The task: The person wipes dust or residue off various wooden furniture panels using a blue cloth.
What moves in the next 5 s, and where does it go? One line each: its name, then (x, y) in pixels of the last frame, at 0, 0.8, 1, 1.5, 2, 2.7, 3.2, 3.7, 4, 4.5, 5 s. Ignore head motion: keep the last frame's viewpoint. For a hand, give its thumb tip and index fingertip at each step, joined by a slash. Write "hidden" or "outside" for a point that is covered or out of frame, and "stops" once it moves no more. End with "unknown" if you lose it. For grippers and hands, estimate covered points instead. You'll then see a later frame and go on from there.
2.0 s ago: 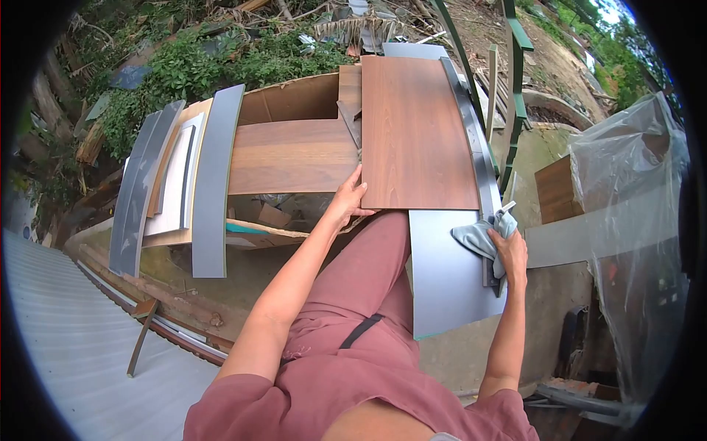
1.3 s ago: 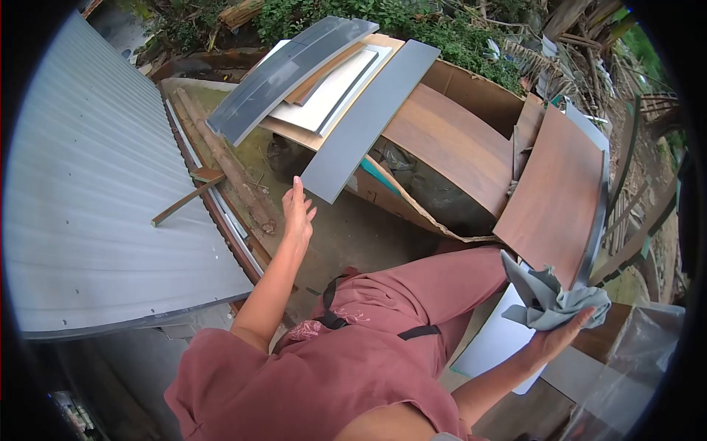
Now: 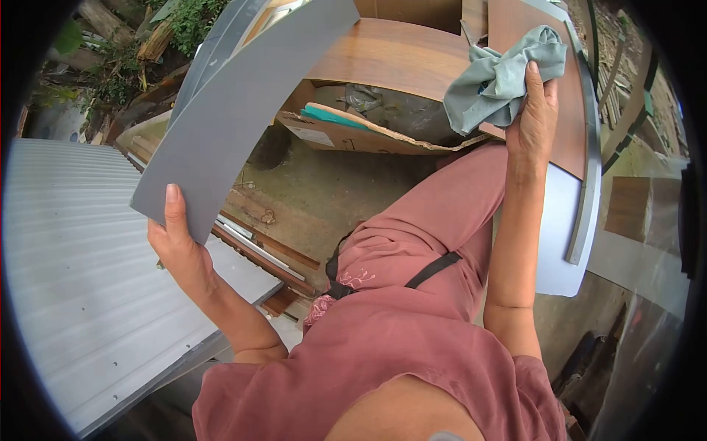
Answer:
light blue cloth: (499, 79) (350, 22) (383, 53) (234, 8) (389, 7) (400, 64) (116, 151) (418, 28) (384, 39) (378, 42) (107, 226)
long matte grey panel: (243, 101) (227, 125) (237, 114) (217, 115) (228, 105) (227, 111) (285, 63) (271, 118) (259, 129) (235, 133) (265, 104)
left hand: (164, 185)/(170, 173) (100, 251)/(125, 221) (113, 264)/(124, 219) (89, 248)/(101, 187) (94, 252)/(104, 187) (98, 260)/(106, 190) (126, 273)/(108, 218) (156, 267)/(119, 211) (147, 241)/(118, 214) (126, 295)/(106, 193) (127, 277)/(120, 175)
right hand: (532, 63)/(538, 48) (346, 28)/(355, 15) (384, 39)/(386, 36) (246, 46)/(244, 34) outside (412, 72)/(410, 52) (176, 145)/(128, 151) (433, 37)/(427, 20) (412, 51)/(394, 32) (403, 52)/(392, 32) (150, 194)/(117, 186)

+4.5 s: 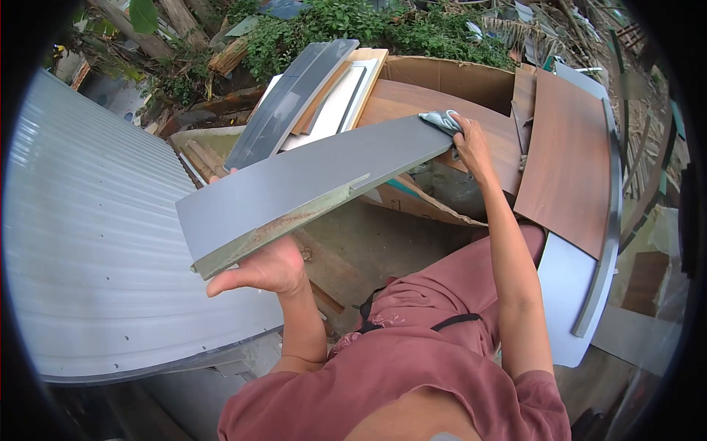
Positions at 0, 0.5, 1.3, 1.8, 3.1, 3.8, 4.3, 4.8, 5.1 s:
light blue cloth: (441, 121) (205, 226) (227, 123) (470, 98) (497, 229) (575, 194) (601, 183) (606, 234) (598, 244)
long matte grey panel: (320, 182) (348, 161) (395, 133) (355, 147) (477, 162) (583, 207) (610, 206) (603, 193) (602, 196)
left hand: (207, 286)/(199, 196) (200, 271)/(215, 186) (202, 257)/(189, 171) (209, 241)/(178, 167) (246, 103)/(278, 85) (393, 186)/(410, 189) (405, 200)/(422, 201) (481, 296)/(501, 276) (468, 218)/(472, 198)
right hand: (460, 134)/(453, 113) (252, 214)/(224, 198) (284, 132)/(257, 110) (482, 112)/(483, 93) (523, 217)/(498, 205) (582, 198)/(581, 189) (604, 183)/(602, 174) (612, 229)/(605, 215) (606, 238)/(598, 222)

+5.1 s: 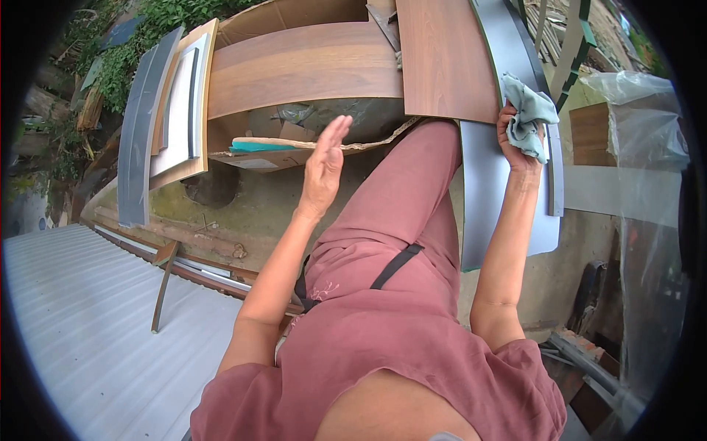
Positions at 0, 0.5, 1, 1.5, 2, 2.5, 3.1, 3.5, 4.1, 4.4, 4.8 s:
light blue cloth: (528, 116) (447, 116) (359, 152) (358, 154) (355, 136) (127, 221) (348, 47) (105, 236) (328, 17) (328, 26) (346, 46)
long matte grey panel: (511, 61) (497, 47) stops
glossy dark grey panel: (141, 123) (141, 123) (149, 128) (145, 128) (197, 139) (203, 136) (197, 154) (230, 120) (204, 142) (211, 137) (218, 132)
left hand: (343, 151)/(345, 124) (192, 206)/(209, 199) (126, 235)/(139, 215) (120, 229)/(125, 219) (107, 250)/(119, 233) (92, 279)/(107, 241) (94, 284)/(103, 245) (112, 306)/(105, 252) (104, 270)/(109, 239) (105, 244)/(110, 225) (103, 257)/(101, 233)
right hand: (535, 106)/(518, 91) (453, 105)/(444, 94) (364, 138)/(350, 126) (361, 138)/(349, 131) (362, 129)/(355, 106) (147, 219)/(103, 225) (342, 42)/(346, 33) (117, 218)/(74, 216) (328, 25)/(317, 8) (331, 31)/(321, 15) (350, 54)/(340, 34)

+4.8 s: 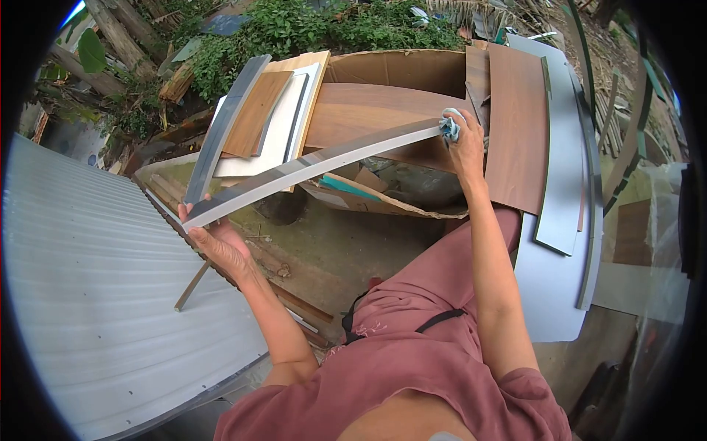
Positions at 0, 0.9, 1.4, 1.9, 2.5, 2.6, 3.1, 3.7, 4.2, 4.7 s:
light blue cloth: (450, 126) (351, 143) (421, 114) (363, 140) (458, 157) (440, 187) (374, 219) (555, 191) (596, 187) (593, 176)
glossy dark grey panel: (318, 163) (314, 180) (303, 178) (317, 180) (330, 172) (331, 172) (340, 175) (511, 178) (569, 183) (573, 174)
left hand: (189, 232)/(184, 207) (176, 246)/(177, 214) (183, 236)/(179, 204) (177, 250)/(173, 199) (186, 251)/(182, 207) (185, 249)/(185, 208) (196, 271)/(202, 238) (450, 250)/(451, 236) (548, 251)/(540, 245) (564, 251)/(548, 214)
right hand: (451, 134)/(447, 114) (365, 157)/(347, 132) (425, 121)/(419, 99) (367, 158)/(356, 131) (459, 165)/(474, 146) (440, 184)/(446, 171) (384, 184)/(364, 199) (554, 161)/(544, 171) (590, 166)/(590, 185) (591, 158)/(596, 173)

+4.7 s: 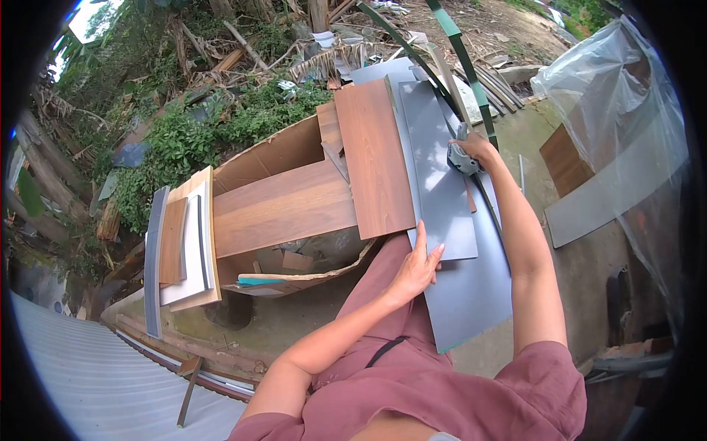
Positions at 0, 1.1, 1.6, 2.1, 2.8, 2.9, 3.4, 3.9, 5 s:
light blue cloth: (462, 155) (391, 232) (331, 262) (335, 261) (333, 262) (331, 263) (327, 266) (326, 267) (229, 202)
glossy dark grey panel: (439, 168) (434, 142) stops
grey panel with blue line: (154, 259) (154, 259) (154, 259) (154, 259) (154, 259) (154, 259) (153, 262) (170, 263) (174, 280)
left hand: (443, 246)/(417, 222) (271, 274)/(264, 271) (156, 332)/(169, 313) (163, 335)/(173, 319) (172, 344)/(176, 343) (159, 346)/(175, 347) (150, 333)/(158, 322) (147, 347)/(152, 337) (125, 359)/(127, 335)
right hand: (448, 142)/(464, 151) (386, 211)/(382, 204) (330, 240)/(313, 243) (332, 241)/(319, 243) (332, 241)/(318, 243) (330, 242)/(316, 244) (327, 244)/(314, 244) (324, 244)/(313, 244) (229, 206)/(226, 186)

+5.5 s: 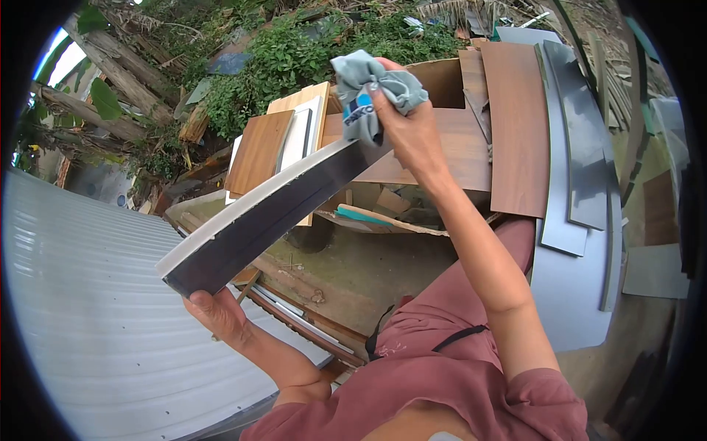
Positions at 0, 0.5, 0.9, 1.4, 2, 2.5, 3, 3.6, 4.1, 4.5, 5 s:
light blue cloth: (371, 94) (359, 130) (418, 118) (435, 147) (192, 291) (443, 134) (230, 266) (463, 154) (261, 264) (414, 165) (353, 199)
grey panel with blue line: (276, 209) (298, 189) (294, 183) (299, 200) (323, 211) (307, 215) (370, 185) (325, 205) (372, 224) (310, 256) (308, 262)
left hand: (193, 301)/(185, 256) (183, 278)/(176, 236) (179, 261)/(176, 228) (183, 279)/(165, 236) (186, 327)/(184, 258) (200, 291)/(187, 253) (198, 314)/(187, 249) (185, 306)/(184, 248) (171, 295)/(162, 248) (179, 295)/(169, 251) (174, 302)/(170, 234)
right hand: (371, 97)/(371, 71) (365, 140)/(354, 116) (419, 121)/(417, 105) (443, 148)/(439, 131) (220, 280)/(183, 269) (445, 143)/(442, 122) (265, 241)/(208, 224) (470, 146)/(476, 129) (300, 270)/(258, 238) (427, 179)/(414, 155) (370, 215)/(352, 185)

